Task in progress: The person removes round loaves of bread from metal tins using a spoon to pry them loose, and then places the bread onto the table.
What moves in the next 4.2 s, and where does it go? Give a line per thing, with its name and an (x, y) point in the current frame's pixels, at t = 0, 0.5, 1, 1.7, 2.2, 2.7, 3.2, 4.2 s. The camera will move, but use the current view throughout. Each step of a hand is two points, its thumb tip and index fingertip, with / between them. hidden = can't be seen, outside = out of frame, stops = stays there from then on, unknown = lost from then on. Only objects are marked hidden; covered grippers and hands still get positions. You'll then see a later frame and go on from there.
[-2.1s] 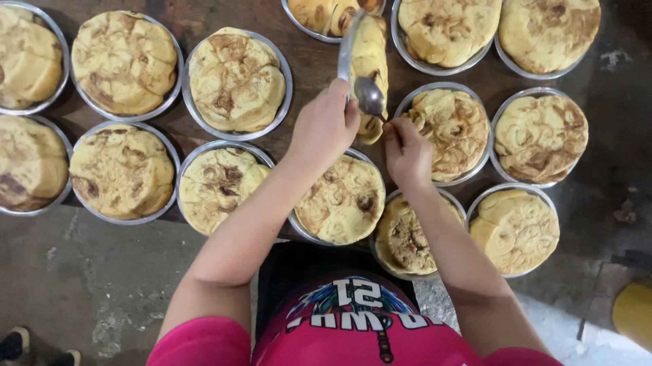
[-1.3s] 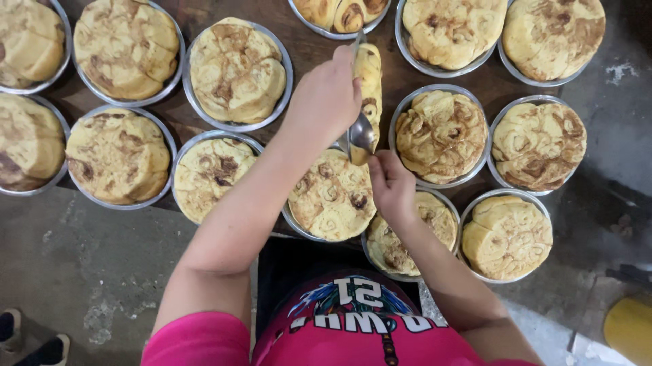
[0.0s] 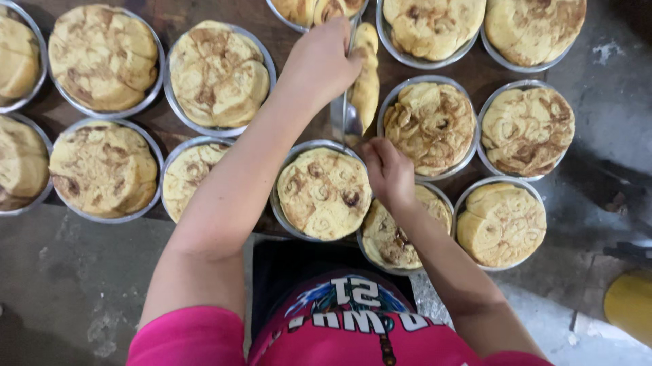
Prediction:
metal spoon: (352, 122) (356, 112) (346, 134) (355, 129) (353, 137) (356, 120) (357, 138) hidden
round metal tin: (345, 91) (338, 73) (334, 81) (344, 73) (344, 92) (343, 78) (345, 93) (404, 93)
round cinnamon bread loaf: (365, 79) (359, 74) (353, 86) (365, 79) (361, 90) (367, 78) (367, 90) (437, 107)
left hand: (358, 58)/(346, 43) (344, 93)/(335, 92) (337, 89)/(327, 90) (352, 102)/(342, 96) (342, 85)/(333, 86) (347, 107)/(334, 103) (342, 97)/(327, 95) (415, 149)/(399, 127)
right hand: (370, 146)/(372, 144) (369, 140)/(368, 140) (362, 154)/(361, 157) (367, 151)/(367, 150) (372, 158)/(373, 156) (376, 146)/(376, 141) (374, 160)/(379, 160) (422, 145)/(394, 106)

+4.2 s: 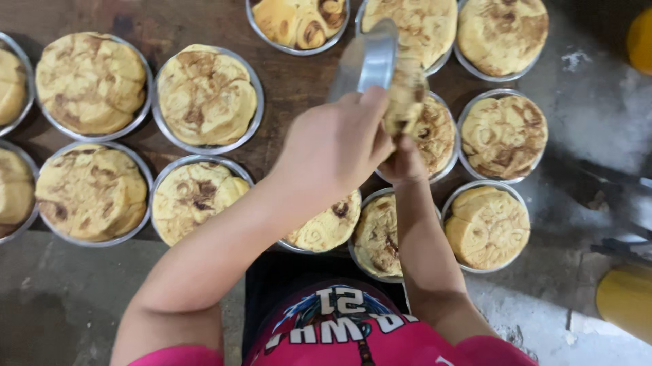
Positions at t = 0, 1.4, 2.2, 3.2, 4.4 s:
metal spoon: hidden hidden (435, 46) (542, 268) (572, 284)
round metal tin: (367, 76) (323, 111) (359, 106) (249, 89) (249, 89)
round cinnamon bread loaf: (405, 94) (461, 99) (360, 104) (250, 86) (250, 86)
left hand: (386, 132)/(369, 112) (279, 125)/(273, 128) (309, 128)/(310, 130) (281, 141)/(269, 123) (364, 234)/(362, 212)
right hand: (402, 136)/(376, 104) (510, 115)/(458, 79) (426, 74)/(415, 78) (526, 295)/(523, 279) (560, 293)/(558, 276)

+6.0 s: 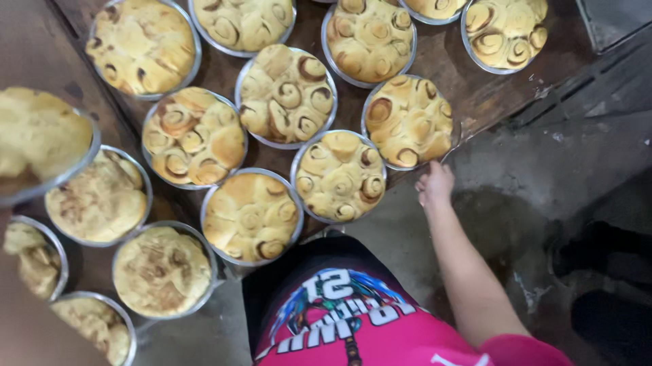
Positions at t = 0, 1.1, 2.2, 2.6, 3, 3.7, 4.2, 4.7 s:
metal spoon: (452, 140) (308, 167) (281, 186) (267, 212) (266, 207) (280, 228) (283, 203) (266, 223)
round metal tin: (41, 150) (138, 301) (234, 269) (263, 211) (260, 219) (254, 212) stops
round cinnamon bread loaf: (39, 137) (148, 288) (246, 260) (273, 199) (271, 207) (264, 199) stops
metal tin with swirled bread: (339, 176) (360, 126) (392, 103) stops
metal tin with swirled bread: (252, 217) (252, 217) (290, 133) (297, 141) stops
left hand: outside (104, 352)/(106, 358) (214, 303)/(212, 309) (250, 235)/(243, 242) (247, 235)/(245, 243) (232, 217)/(232, 225) stops
right hand: (433, 154)/(435, 158) (335, 171)/(329, 143) (308, 189)/(285, 168) (303, 206)/(300, 201) (301, 203)/(298, 198) (309, 222)/(306, 220) (312, 205)/(308, 202) (293, 220)/(289, 213)

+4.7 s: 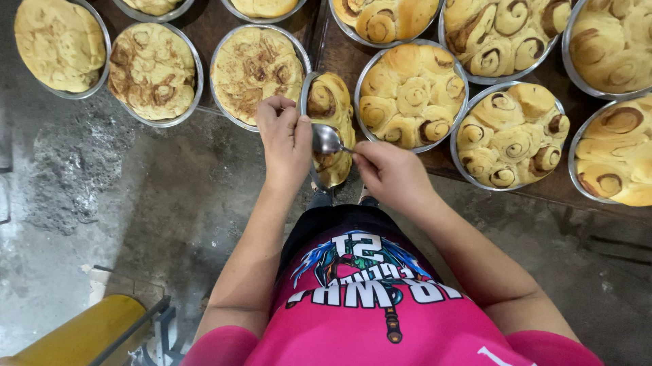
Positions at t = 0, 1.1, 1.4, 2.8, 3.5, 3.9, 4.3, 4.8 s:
metal spoon: (331, 141) (339, 139) (339, 143) (336, 157) (337, 143) (336, 145) (338, 135) (343, 129)
round metal tin: (315, 130) (322, 123) (321, 126) (322, 107) (316, 134) (319, 125) (321, 125) (315, 124)
round cinnamon bread loaf: (331, 126) (338, 120) (336, 120) (340, 105) (333, 133) (335, 123) stops
left hand: (306, 118)/(299, 125) (324, 132)/(310, 139) (324, 124)/(310, 133) (326, 130)/(307, 133) (319, 135)/(306, 137) (324, 142)/(309, 140) (324, 145)/(312, 146) (314, 134)/(309, 142)
right hand: (355, 157)/(356, 149) (364, 162)/(366, 155) (363, 164)/(364, 157) (358, 169)/(358, 164) (361, 162)/(362, 156) (354, 164)/(356, 156) (357, 160)/(352, 162) (364, 158)/(361, 159)

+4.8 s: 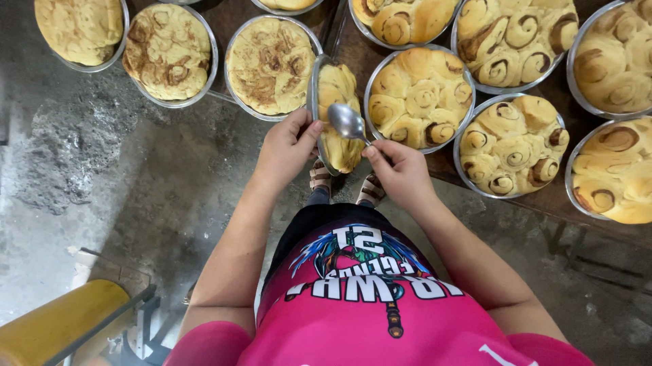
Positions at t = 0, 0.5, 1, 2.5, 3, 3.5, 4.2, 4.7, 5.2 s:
metal spoon: (349, 124) (338, 136) (337, 144) (338, 160) (345, 139) (344, 153) (341, 158) (341, 167) (342, 153)
round metal tin: (323, 116) (324, 118) (320, 119) (325, 119) (324, 102) (328, 123) (331, 120) (323, 122) (322, 114)
round cinnamon bread loaf: (340, 116) (341, 118) (339, 119) (341, 119) (341, 101) (344, 121) (348, 120) (340, 119) (339, 107)
left hand: (321, 125)/(315, 134) (320, 123)/(316, 128) (317, 121)/(314, 124) (320, 132)/(311, 133) (332, 145)/(322, 149) (323, 136)/(312, 138) (332, 147)/(316, 143) (322, 133)/(308, 130) (321, 124)/(304, 123)
right hand: (368, 154)/(365, 156) (362, 154)/(365, 149) (361, 165)/(365, 161) (361, 177)/(368, 177) (367, 160)/(368, 154) (364, 174)/(367, 174) (363, 172)/(363, 165) (362, 178)/(362, 174) (364, 167)/(366, 162)

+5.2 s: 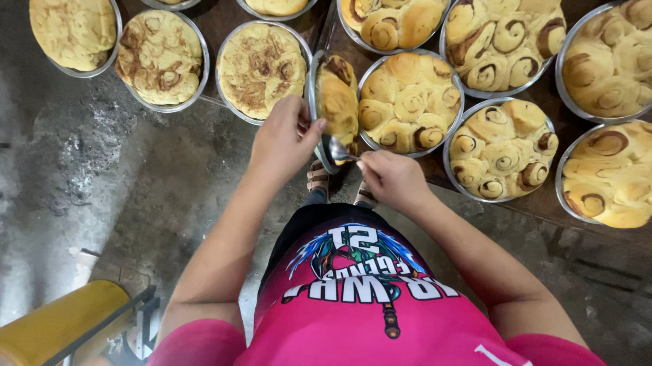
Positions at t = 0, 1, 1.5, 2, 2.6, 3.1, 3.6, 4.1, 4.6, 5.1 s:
metal spoon: (340, 151) (394, 100) (408, 91) (388, 66) (361, 30) outside (404, 19) (423, 156) (439, 126) (402, 126)
round metal tin: (321, 112) (323, 114) (303, 125) (239, 135) (319, 115) (262, 36) outside outside outside hidden
round cinnamon bread loaf: (337, 105) (361, 120) (365, 119) (402, 99) (330, 104) (262, 33) outside outside outside hidden
left hand: (319, 122)/(302, 120) (328, 153)/(312, 153) (301, 157)/(286, 159) (195, 187)/(192, 171) (285, 152)/(280, 147) (246, 107)/(241, 84) outside outside (314, 68)/(319, 70) (362, 131)/(360, 129)
right hand: (361, 166)/(363, 161) (372, 159)/(373, 118) (414, 154)/(371, 124) (486, 110)/(426, 78) (409, 66)/(341, 74) outside (389, 48)/(391, 56) (419, 188)/(419, 183) (437, 160)/(436, 153) (418, 147)/(420, 145)

